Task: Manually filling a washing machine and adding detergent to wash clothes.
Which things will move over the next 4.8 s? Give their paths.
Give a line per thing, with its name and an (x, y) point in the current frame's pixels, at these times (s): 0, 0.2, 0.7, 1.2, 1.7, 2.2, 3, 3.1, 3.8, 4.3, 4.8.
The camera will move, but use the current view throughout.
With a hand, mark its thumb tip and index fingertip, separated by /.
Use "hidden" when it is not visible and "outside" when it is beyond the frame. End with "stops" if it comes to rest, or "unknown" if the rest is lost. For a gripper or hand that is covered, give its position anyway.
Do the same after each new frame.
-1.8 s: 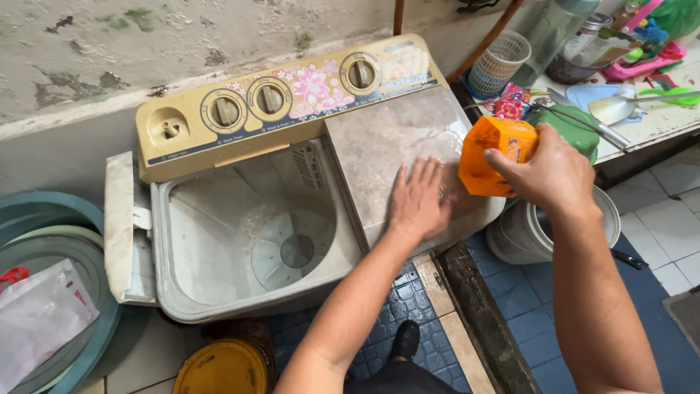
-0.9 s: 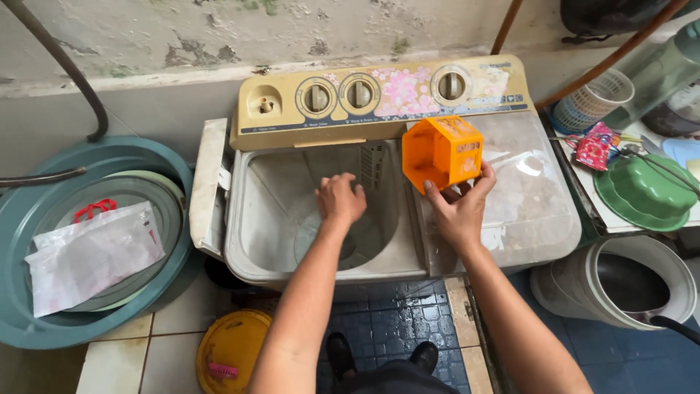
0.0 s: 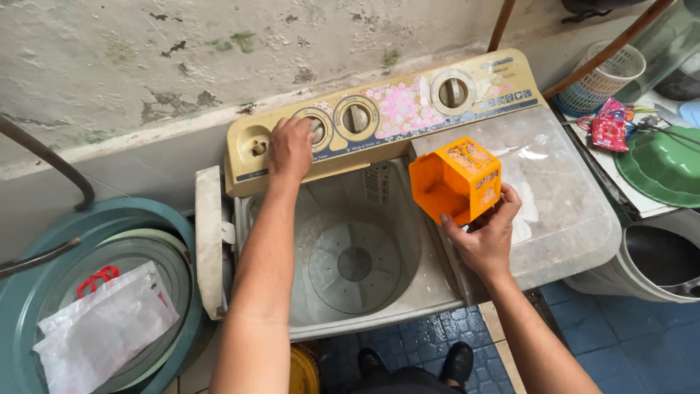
orange hexagonal plastic container: (455, 182) (453, 183) (452, 182) (447, 187) (444, 186) (455, 177) (523, 139) (521, 136) (493, 137) (528, 142) (520, 143)
left hand: (312, 135)/(308, 128) (314, 134)/(309, 130) (309, 130)/(300, 138) (363, 124)/(345, 124) (353, 118)/(338, 122) (361, 120)/(339, 113) (446, 102)/(431, 110) (445, 105)/(428, 110) (452, 181)/(424, 152) (454, 109)/(436, 100) (436, 96)/(428, 103)
right hand: (444, 217)/(493, 184) (443, 217)/(492, 185) (442, 217)/(492, 185) (438, 221)/(489, 187) (436, 220)/(486, 185) (446, 209)/(498, 182) (519, 165)/(548, 155) (520, 162)/(550, 149) (508, 162)/(528, 147) (539, 167)/(557, 152) (528, 166)/(558, 145)

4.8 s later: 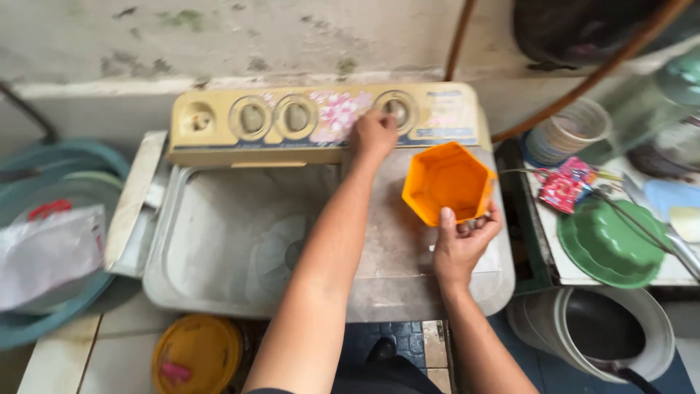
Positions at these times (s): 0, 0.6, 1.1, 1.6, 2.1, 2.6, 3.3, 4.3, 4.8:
orange hexagonal plastic container: (448, 184) (314, 154) (76, 255) outside (2, 377) (55, 369) outside (275, 211) (327, 186)
left hand: (395, 115)/(389, 121) (292, 200)/(282, 176) (55, 305)/(43, 294) outside outside outside outside (234, 205)/(226, 178) (264, 154)/(268, 166)
right hand: (446, 210)/(487, 197) (308, 179)/(353, 151) (98, 288)/(115, 231) outside/(22, 358) (21, 393)/(6, 349) (56, 369)/(78, 348) (5, 349)/(15, 353) (289, 202)/(295, 212) (335, 182)/(334, 188)

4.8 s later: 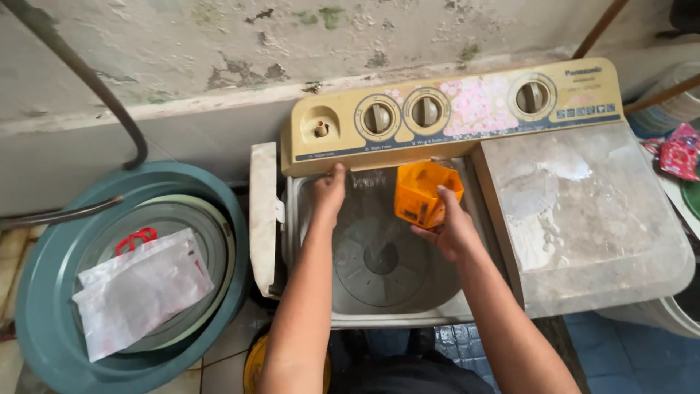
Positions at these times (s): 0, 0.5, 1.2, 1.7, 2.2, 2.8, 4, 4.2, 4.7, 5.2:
orange hexagonal plastic container: (427, 194) (393, 214) (381, 211) (373, 214) (388, 276) (403, 224) (392, 222) (381, 215) (285, 267) outside
left hand: (344, 167)/(341, 178) (303, 168)/(324, 167) (331, 203)/(322, 202) (332, 230)/(318, 234) (356, 283)/(352, 280) (396, 213)/(393, 236) (393, 248)/(380, 203) (387, 247)/(369, 203) (244, 314)/(249, 282) outside
right hand: (443, 189)/(429, 194) (412, 210)/(400, 223) (395, 207)/(389, 214) (380, 219)/(392, 217) (389, 264)/(400, 273) (422, 230)/(399, 242) (379, 211)/(368, 206) (378, 202)/(366, 202) (354, 207)/(350, 204) (221, 379)/(210, 356)

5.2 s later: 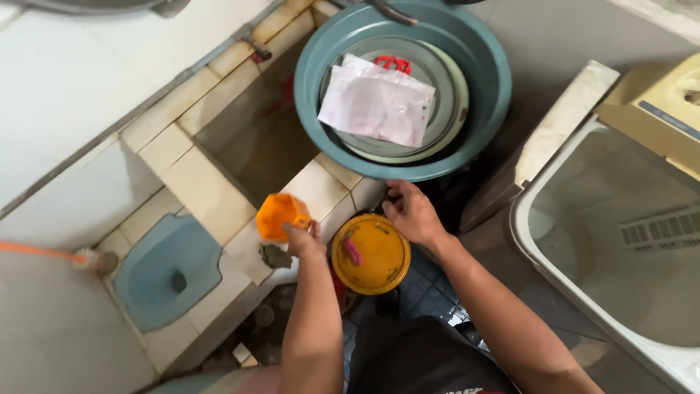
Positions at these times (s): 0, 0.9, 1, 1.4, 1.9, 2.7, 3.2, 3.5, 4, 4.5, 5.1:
left hand: (279, 224)/(300, 221) (616, 218)/(617, 188) (628, 267)/(643, 237) outside outside outside outside outside outside outside outside
right hand: (387, 204)/(391, 183) (680, 277)/outside (697, 288)/outside outside outside outside outside outside outside outside outside

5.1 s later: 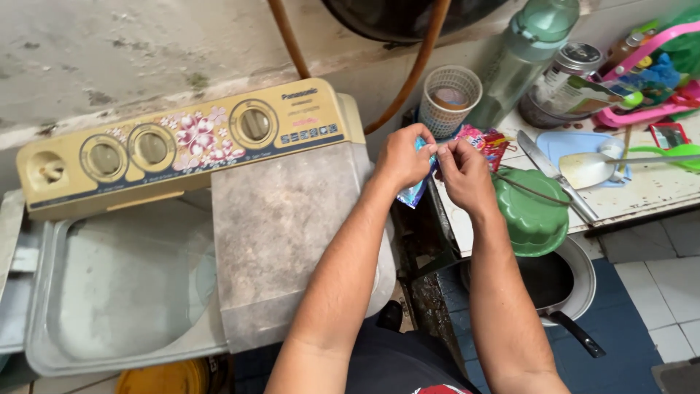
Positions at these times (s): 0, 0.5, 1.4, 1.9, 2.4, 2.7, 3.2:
blue detergent sachet: (417, 178) (341, 195) (154, 273) (158, 252) (172, 251) (163, 260) (155, 255)
left hand: (436, 147)/(430, 145) (344, 154)/(341, 154) (129, 240)/(130, 241) (153, 222)/(151, 225) (152, 224)/(154, 235) (143, 230)/(144, 237) (141, 234)/(143, 239)
right hand: (440, 147)/(438, 155) (353, 155)/(359, 157) (139, 239)/(150, 248) (155, 217)/(164, 226) (177, 220)/(173, 235) (167, 234)/(168, 246) (161, 233)/(163, 247)

